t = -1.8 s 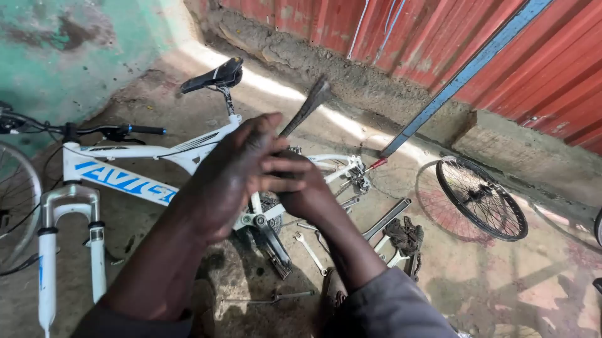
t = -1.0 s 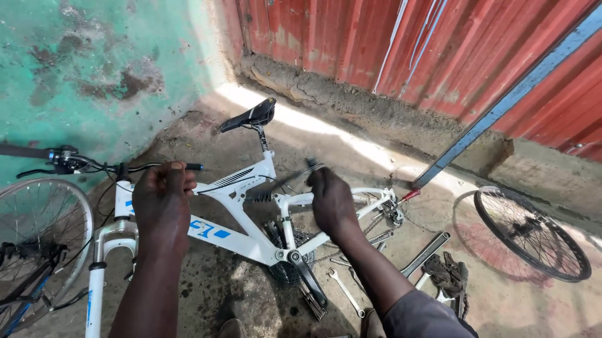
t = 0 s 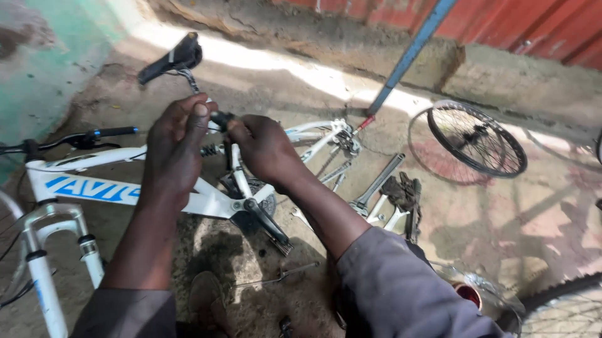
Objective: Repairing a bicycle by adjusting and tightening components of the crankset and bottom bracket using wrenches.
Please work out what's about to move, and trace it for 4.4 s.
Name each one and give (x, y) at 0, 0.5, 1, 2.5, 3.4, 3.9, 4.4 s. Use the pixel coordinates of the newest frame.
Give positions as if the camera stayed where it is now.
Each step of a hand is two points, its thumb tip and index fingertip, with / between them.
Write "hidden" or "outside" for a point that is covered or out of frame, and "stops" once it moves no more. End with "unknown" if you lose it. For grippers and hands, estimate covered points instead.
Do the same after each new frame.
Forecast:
black-handled crank puller wrench: (218, 120) (191, 186) (201, 107) (201, 164) (208, 153) (212, 147) (212, 134)
left hand: (201, 107)/(207, 100) (183, 116)/(199, 138) (159, 114)/(158, 103) (168, 106)/(191, 108) (203, 159)/(223, 148) (153, 157)/(162, 159) (149, 149)/(184, 123)
right hand: (234, 124)/(232, 146) (199, 145)/(198, 139) (208, 156)/(207, 172) (215, 174)/(220, 177) (212, 203)/(218, 211) (234, 165)/(235, 175) (256, 119)/(244, 129)

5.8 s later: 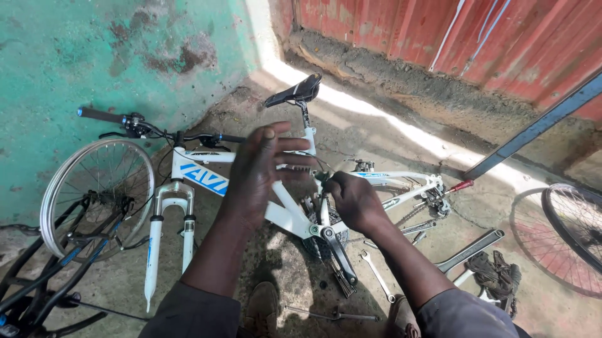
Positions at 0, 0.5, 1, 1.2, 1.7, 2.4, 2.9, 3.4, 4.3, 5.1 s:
black-handled crank puller wrench: (322, 178) (355, 136) (311, 191) (309, 192) (328, 168) (344, 141) (331, 171) (364, 146) (352, 208) (313, 175)
left hand: (267, 131)/(288, 127) (213, 124)/(228, 126) (264, 124)/(273, 127) (309, 147)/(319, 156) (315, 148)/(328, 159) (300, 138)/(325, 137) (243, 127)/(252, 131) (247, 127)/(252, 131) (327, 168)/(346, 152) (300, 149)/(316, 180)
right hand: (330, 182)/(328, 190) (349, 163)/(339, 173) (342, 169)/(334, 178) (340, 166)/(333, 175) (344, 159)/(332, 181) (354, 147)/(341, 155) (325, 187)/(321, 199) (344, 166)/(333, 178) (345, 172)/(329, 172) (330, 171)/(326, 171)

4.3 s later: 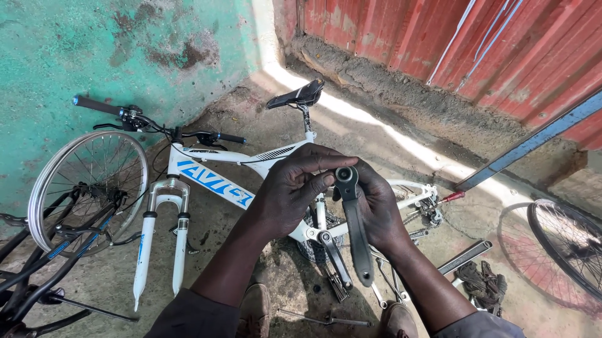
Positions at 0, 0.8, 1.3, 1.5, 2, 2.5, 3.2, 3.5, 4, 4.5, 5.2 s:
black-handled crank puller wrench: (354, 216) (315, 181) (329, 176) (338, 174) (328, 232) (327, 240) (353, 241) (340, 250) (307, 239) (308, 244) (312, 239)
bicycle crank arm: (336, 260) (336, 260) (336, 260) (336, 260) (336, 260) (336, 260) (319, 253) (292, 233) (267, 224) (267, 224) (282, 226)
left hand: (332, 175)/(351, 160) (304, 155)/(318, 186) (319, 160)/(322, 174) (332, 167)/(332, 174) (334, 203)/(328, 205) (310, 244)/(319, 234) (329, 264)/(334, 268) (294, 245)/(284, 238) (294, 241)/(294, 232) (296, 246)/(294, 239) (288, 242)/(278, 227)
right hand: (348, 180)/(332, 179) (333, 178)/(329, 178) (335, 190)/(336, 184) (344, 185)/(348, 179) (342, 201)/(334, 210) (326, 241)/(319, 251) (365, 226)/(348, 245) (351, 230)/(335, 252) (307, 243)/(304, 259) (306, 252)/(304, 265) (299, 236)/(304, 245)

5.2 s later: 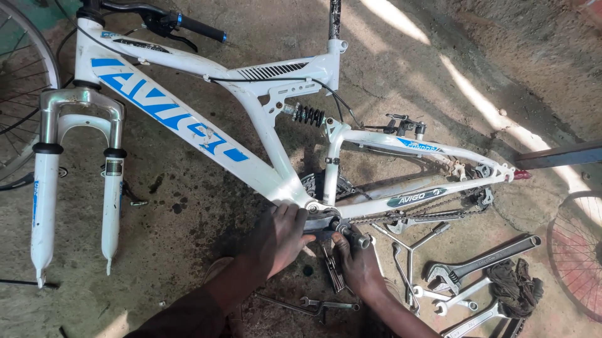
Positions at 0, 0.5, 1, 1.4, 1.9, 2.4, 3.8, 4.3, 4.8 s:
black-handled crank puller wrench: (348, 235) (334, 233) (333, 236) (335, 233) (345, 244) (343, 240) (350, 253) (350, 256) (365, 266)
bicycle crank arm: (312, 224) (307, 234) (308, 238) (309, 234) (314, 243) (326, 230) (357, 227) stops
left hand: (313, 237)/(301, 214) (294, 245)/(299, 237) (292, 227)/(262, 267) (297, 225)/(291, 242) (304, 256)/(287, 239) (277, 201)/(289, 231) (360, 280)/(361, 241) (362, 267)/(363, 247) (345, 260)/(356, 245)
right hand: (332, 233)/(333, 239) (326, 226)/(326, 253) (326, 235)/(325, 234) (321, 241)/(331, 258) (351, 241)/(331, 259) (346, 237)/(331, 264) (341, 260)/(329, 271) (346, 259)/(333, 273) (367, 256)/(360, 273)

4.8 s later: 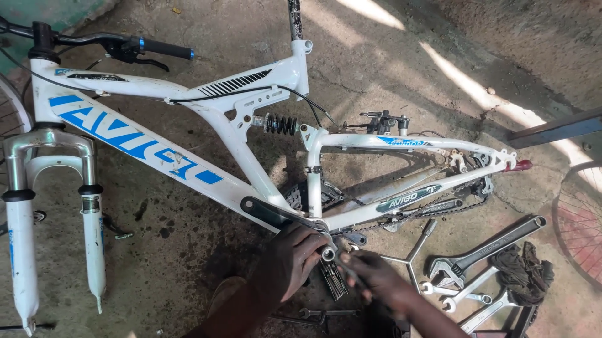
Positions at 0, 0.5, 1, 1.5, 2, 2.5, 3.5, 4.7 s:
black-handled crank puller wrench: (341, 264) (349, 262) (356, 260) (352, 213) (353, 218) (322, 243) (413, 248) hidden
white and blue Avigo bicycle frame: (237, 161) (237, 161) (237, 161) (237, 161) (237, 161) (237, 161) (230, 173) (284, 202)
left hand: (319, 259)/(327, 242) (335, 263)/(351, 240) (332, 244)/(329, 236) (347, 261)/(354, 248) (330, 252)/(334, 244) (306, 257)/(308, 228) (155, 172)/(148, 177) (216, 198)/(220, 191)
right hand: (345, 253)/(341, 272) (288, 227)/(280, 200) (351, 273)/(370, 264) (359, 205)/(363, 184) (369, 233)/(368, 228) (347, 251)/(333, 235) (405, 251)/(402, 243) (460, 212)/(450, 225)

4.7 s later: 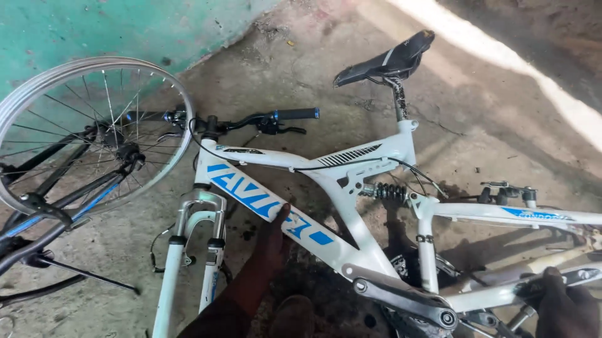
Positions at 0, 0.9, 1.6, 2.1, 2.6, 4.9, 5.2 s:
white and blue Avigo bicycle frame: (346, 225) (350, 195) (355, 192) (362, 201) (362, 182) (373, 215) (364, 225)
bicycle crank arm: (404, 302) hidden hidden hidden hidden (399, 300) (409, 318)
left hand: (284, 219)/(288, 211) (284, 169)/(289, 172) (291, 180)/(297, 186) (215, 249)/(210, 257) (212, 234)/(212, 230) (236, 272)/(232, 265) unknown

